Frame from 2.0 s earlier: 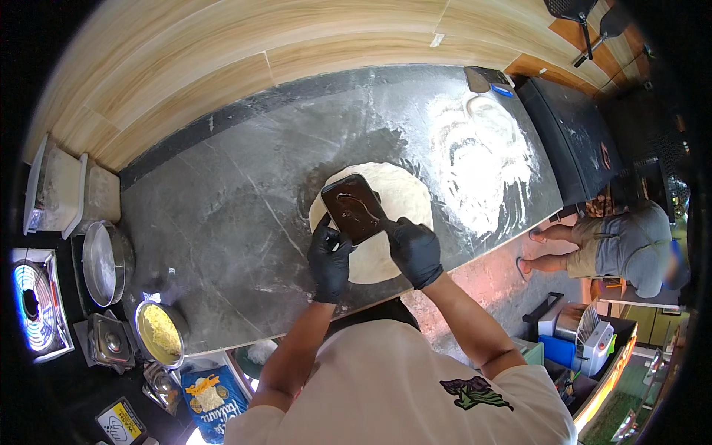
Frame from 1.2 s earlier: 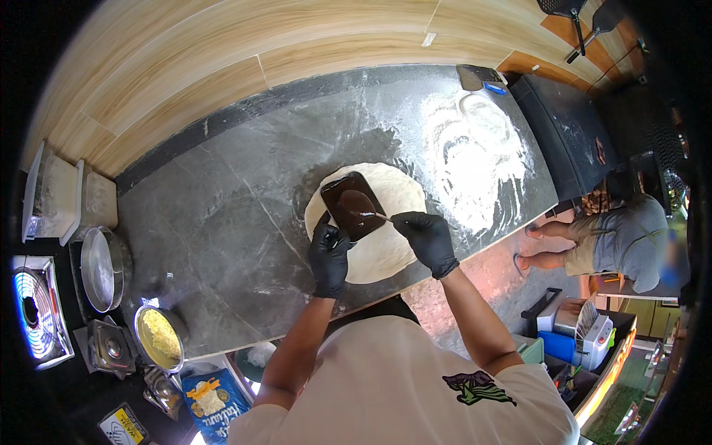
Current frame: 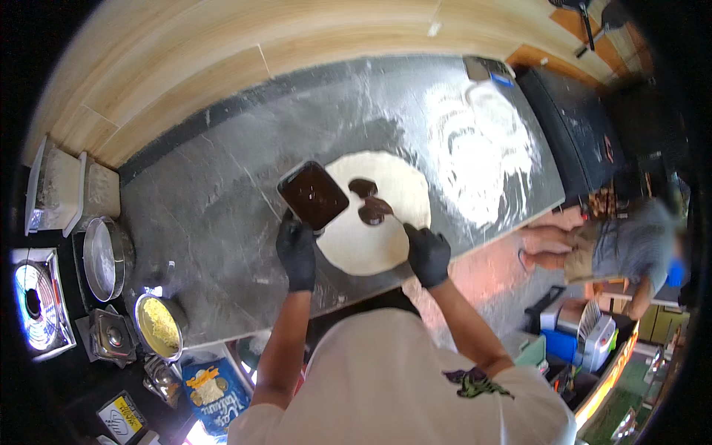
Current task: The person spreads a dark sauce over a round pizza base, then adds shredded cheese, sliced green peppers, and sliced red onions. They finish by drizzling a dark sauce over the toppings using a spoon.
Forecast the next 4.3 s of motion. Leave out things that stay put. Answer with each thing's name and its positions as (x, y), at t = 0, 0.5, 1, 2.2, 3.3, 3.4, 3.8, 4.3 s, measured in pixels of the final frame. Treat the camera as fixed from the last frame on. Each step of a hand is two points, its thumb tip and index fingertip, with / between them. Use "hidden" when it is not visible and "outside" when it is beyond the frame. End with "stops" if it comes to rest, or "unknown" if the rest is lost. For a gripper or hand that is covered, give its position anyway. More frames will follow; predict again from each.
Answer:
rectangular metal tub of dark sauce: (313, 196) (340, 198) (357, 200) (334, 183) (294, 207) (292, 207) (282, 209) (276, 209)
metal spoon: (389, 216) (404, 205) (371, 219) (406, 209) (410, 239) (409, 238) (408, 233) (408, 213)
left hand: (308, 222)/(296, 207) (332, 223)/(319, 203) (351, 228)/(336, 204) (324, 206)/(316, 190) (284, 229)/(283, 227) (282, 230)/(281, 231) (272, 235)/(272, 228) (265, 237)/(266, 229)
right hand: (416, 242)/(406, 225) (425, 227)/(419, 221) (393, 229)/(388, 224) (431, 232)/(429, 225) (417, 265)/(418, 252) (421, 260)/(423, 250) (414, 250)/(417, 240) (414, 230)/(413, 225)

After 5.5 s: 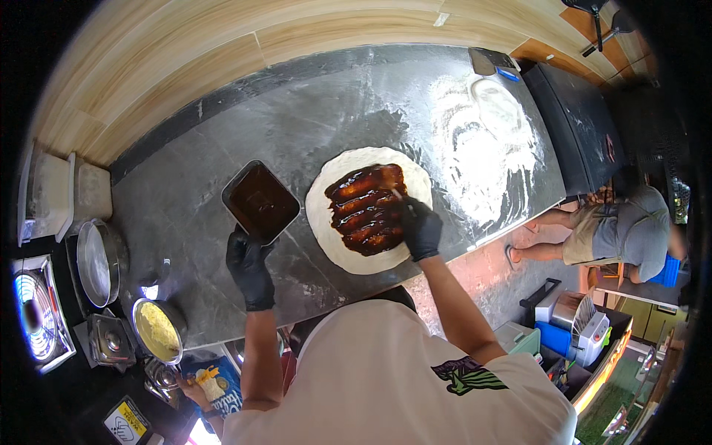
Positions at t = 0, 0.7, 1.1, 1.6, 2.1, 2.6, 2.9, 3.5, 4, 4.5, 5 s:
rectangular metal tub of dark sauce: (260, 202) (255, 203) (251, 205) (245, 220) (247, 235) (250, 236) (252, 228) (254, 212) (257, 207) (267, 211) (272, 206)
metal spoon: (396, 192) (363, 184) (402, 181) (349, 214) (360, 193) (374, 241) (357, 212) (348, 223) (379, 206) (418, 188) (404, 230)
left hand: (256, 234)/(256, 242) (250, 233)/(252, 233) (246, 236)/(248, 242) (240, 253)/(246, 254) (248, 267)/(253, 275) (249, 267)/(253, 276) (250, 259)/(254, 269) (248, 243)/(249, 255) (245, 239)/(247, 238) (255, 240)/(252, 251) (259, 235)/(255, 244)
right hand: (405, 204)/(405, 200) (378, 201)/(375, 193) (413, 189)/(414, 185) (369, 221)/(363, 214) (381, 199)/(375, 196) (399, 240)/(392, 235) (379, 222)/(374, 216) (364, 234)/(359, 225) (392, 222)/(392, 215) (425, 204)/(426, 200) (411, 250)/(410, 241)

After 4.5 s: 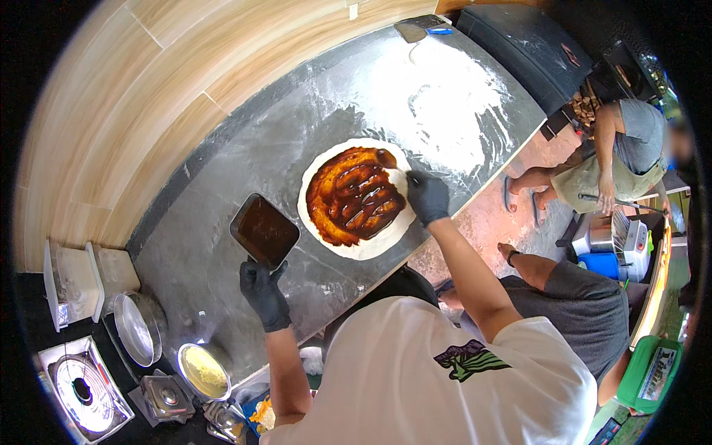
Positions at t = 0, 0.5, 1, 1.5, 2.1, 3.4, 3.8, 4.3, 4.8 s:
rectangular metal tub of dark sauce: (265, 231) (268, 226) (266, 227) (260, 230) (256, 235) (271, 243) (269, 221) (284, 213) (289, 209)
metal spoon: (396, 167) (398, 209) (376, 185) (405, 174) (388, 162) (375, 236) (357, 244) (374, 246) (391, 237)
left hand: (262, 260)/(263, 270) (264, 255)/(263, 264) (262, 255)/(262, 265) (259, 258)/(260, 268) (256, 266)/(259, 275) (268, 273)/(271, 283) (262, 248)/(261, 257) (271, 238)/(269, 246) (275, 235)/(273, 242)
right hand: (408, 178)/(408, 174) (412, 225)/(409, 217) (393, 199)/(392, 194) (418, 186)/(418, 179) (403, 170)/(401, 164) (399, 248)/(393, 240) (377, 260)/(372, 252) (391, 264)/(390, 258) (402, 258)/(401, 250)

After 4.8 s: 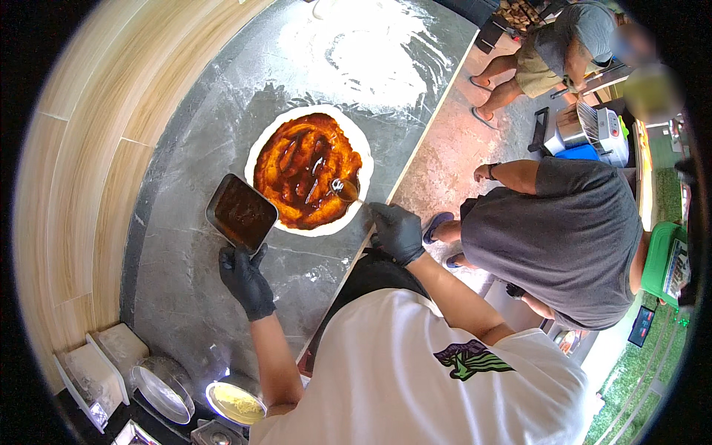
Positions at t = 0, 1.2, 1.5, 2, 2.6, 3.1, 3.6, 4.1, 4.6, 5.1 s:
rectangular metal tub of dark sauce: (241, 212) (235, 214) (234, 215) (234, 215) (220, 223) (209, 231) (210, 234) (235, 212) (390, 203) (463, 316)
metal spoon: (356, 198) (324, 176) (358, 144) (358, 140) (323, 130) (285, 160) (285, 165) (342, 130) (401, 215) (455, 331)
left hand: (238, 244)/(240, 252) (232, 244)/(234, 253) (231, 245)/(232, 252) (230, 243)/(232, 252) (222, 255)/(220, 252) (212, 259)/(214, 262) (214, 260)/(218, 269) (237, 240)/(236, 241) (368, 228)/(364, 229) (446, 314)/(451, 311)
right hand: (375, 215)/(372, 208) (344, 189)/(340, 179) (374, 156)/(373, 151) (374, 150)/(373, 146) (339, 135)/(339, 131) (304, 160)/(303, 157) (305, 168)/(304, 166) (362, 136)/(361, 133) (419, 244)/(418, 227) (490, 341)/(486, 334)

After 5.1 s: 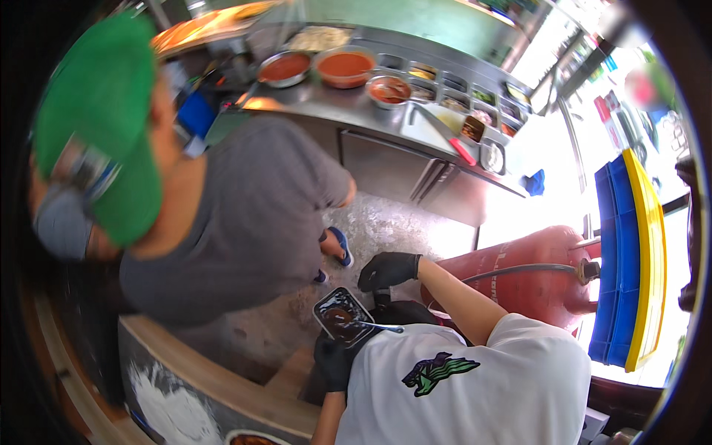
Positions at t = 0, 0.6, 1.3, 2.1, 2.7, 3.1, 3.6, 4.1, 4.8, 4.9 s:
rectangular metal tub of dark sauce: (344, 318) (422, 165) (432, 125) hidden hidden hidden hidden hidden hidden hidden
metal spoon: (362, 323) (432, 176) (434, 126) hidden hidden hidden hidden hidden hidden hidden
left hand: (340, 342)/(335, 342) (410, 178)/(406, 181) (422, 133)/(418, 131) (351, 394)/(348, 391) outside outside outside outside outside outside
right hand: (365, 287)/(361, 286) (471, 181)/(467, 181) (445, 129)/(437, 131) (333, 313)/(328, 324) outside outside outside outside outside outside

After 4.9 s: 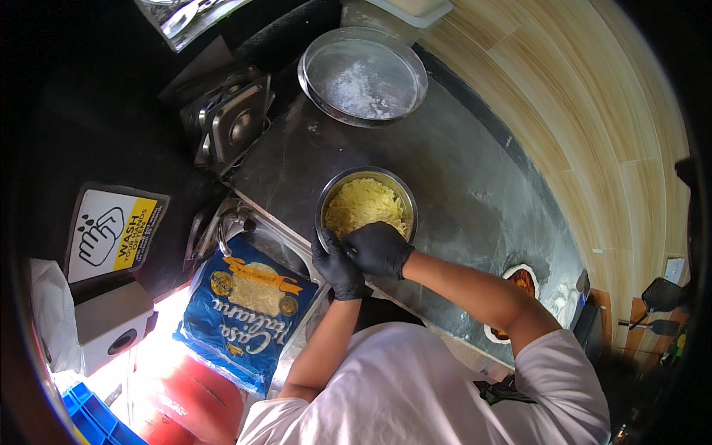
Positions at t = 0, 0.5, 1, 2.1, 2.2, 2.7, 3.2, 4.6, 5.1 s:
handful of shredded cheese: hidden (373, 208) (490, 299) (500, 294) (500, 294) (499, 290) (489, 290) (514, 327) (499, 297)
left hand: (328, 230)/(325, 220) (383, 245)/(340, 209) (496, 305)/(509, 291) (499, 279)/(506, 281) (499, 277)/(507, 280) (497, 275)/(507, 275) (486, 274)/(496, 273) (523, 328)/(525, 325) (502, 295)/(504, 283)
right hand: (347, 253)/(356, 254) (374, 189)/(357, 191) (487, 287)/(484, 277) (521, 303)/(521, 297) (524, 294)/(524, 289) (501, 286)/(501, 278) (499, 312)/(497, 305) (504, 324)/(511, 312) (523, 312)/(525, 305)

